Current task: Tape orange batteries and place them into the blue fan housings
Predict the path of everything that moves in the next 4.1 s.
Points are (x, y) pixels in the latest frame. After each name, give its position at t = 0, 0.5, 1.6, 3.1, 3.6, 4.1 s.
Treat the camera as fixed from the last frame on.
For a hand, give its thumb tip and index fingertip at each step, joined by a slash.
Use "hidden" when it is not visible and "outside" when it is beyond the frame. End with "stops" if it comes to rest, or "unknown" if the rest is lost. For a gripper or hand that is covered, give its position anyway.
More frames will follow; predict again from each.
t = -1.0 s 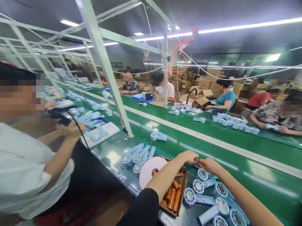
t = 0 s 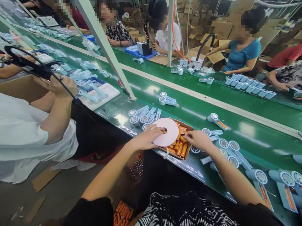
white tape roll: (165, 132) (161, 139) (169, 142) (178, 143) stops
blue fan housing: (167, 102) (167, 102) (167, 102) (182, 109) (182, 112) (184, 111)
orange battery: (184, 134) (187, 131) (196, 136) (188, 107) hidden hidden
left hand: (157, 148)/(165, 133) (160, 154)/(161, 141) (176, 153)/(171, 145) (180, 112)/(179, 110) (183, 111)/(182, 109) (187, 110)/(186, 108)
right hand: (183, 133)/(188, 137) (185, 132)/(186, 133) (190, 140)/(194, 136) (186, 111)/(185, 109) (185, 113)/(183, 110) (184, 115)/(184, 114)

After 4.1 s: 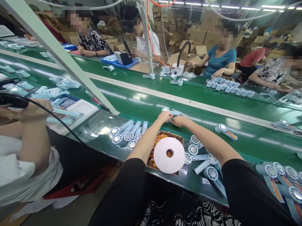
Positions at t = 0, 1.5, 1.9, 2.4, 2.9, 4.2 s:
white tape roll: (169, 155) (122, 163) (142, 161) (147, 159) (155, 153) (165, 150)
blue fan housing: (171, 119) (204, 133) stops
blue fan housing: (170, 111) (170, 111) (170, 111) (170, 111) (170, 111) (195, 114)
orange battery: hidden hidden (180, 146) (167, 161) (181, 146) (206, 114)
left hand: (175, 117)/(173, 115) (131, 175)/(123, 166) (145, 175)/(143, 165) (150, 172)/(149, 162) (171, 165)/(159, 158) (192, 118)/(191, 115)
right hand: (172, 123)/(172, 122) (167, 179)/(168, 177) (174, 146)/(176, 133) (168, 161)/(171, 151) (184, 143)/(188, 138) (204, 117)/(202, 112)

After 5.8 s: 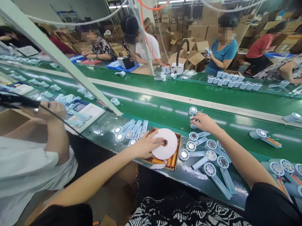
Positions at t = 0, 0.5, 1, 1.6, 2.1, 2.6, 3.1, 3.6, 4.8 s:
white tape roll: (163, 144) (146, 148) (130, 149) (142, 155) (146, 155) (153, 153) (167, 146) (160, 145) (160, 147)
orange battery: hidden hidden (160, 151) (167, 147) (163, 159) (164, 161) (184, 142) (231, 126) (205, 122)
left hand: (152, 159)/(162, 146) (145, 163)/(144, 153) (136, 162)/(126, 153) (138, 169)/(138, 159) (140, 170)/(144, 160) (145, 167)/(151, 156) (175, 160)/(165, 147) (169, 167)/(164, 148) (194, 131)/(193, 129)
right hand: (191, 122)/(191, 121) (156, 174)/(164, 181) (160, 153)/(163, 150) (167, 150)/(169, 141) (161, 161)/(167, 155) (165, 163)/(162, 155) (179, 145)/(182, 139) (223, 132)/(239, 120) (196, 120)/(197, 117)

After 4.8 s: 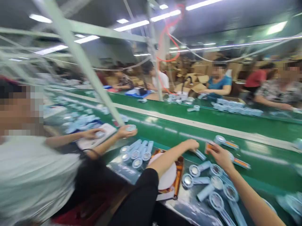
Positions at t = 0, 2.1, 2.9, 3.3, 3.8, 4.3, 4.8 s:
white tape roll: (164, 173) hidden (152, 175) (141, 166) (149, 177) (154, 174) (170, 184)
blue fan housing: (199, 153) (224, 160) stops
orange battery: (209, 146) (233, 164) stops
orange battery: hidden hidden hidden (172, 168) (172, 170) (172, 175) (224, 149)
right hand: (200, 144)/(201, 141) (201, 170)/(199, 166) (168, 207)/(172, 219) (172, 173)/(173, 172) (168, 175)/(170, 169) (171, 177)/(172, 173) (217, 154)/(220, 150)

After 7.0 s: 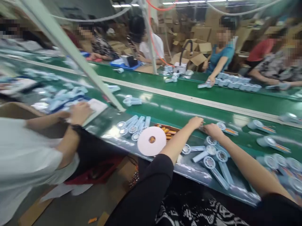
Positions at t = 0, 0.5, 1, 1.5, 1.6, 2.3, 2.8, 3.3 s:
white tape roll: (151, 141) (151, 141) (153, 140) (153, 138) (155, 140) (147, 145) (150, 144) (158, 148)
orange battery: hidden hidden hidden hidden hidden (166, 139) (166, 147) (234, 118)

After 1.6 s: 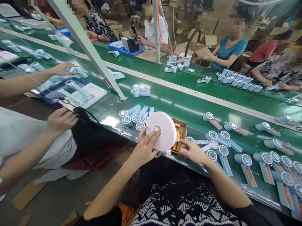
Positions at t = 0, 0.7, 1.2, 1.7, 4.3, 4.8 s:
white tape roll: (160, 131) (151, 135) (154, 135) (162, 139) (154, 128) (151, 129)
orange battery: hidden (173, 131) (175, 138) (256, 113) (213, 126) (213, 126)
left hand: (156, 145)/(159, 132) (149, 150)/(151, 137) (149, 147)/(158, 137) (166, 153)/(167, 141) (157, 145)/(157, 129) (154, 144)/(150, 133)
right hand: (177, 148)/(177, 147) (177, 135)/(175, 136) (173, 141)/(175, 139) (234, 118)/(240, 112) (188, 134)/(186, 132) (168, 166)/(169, 171)

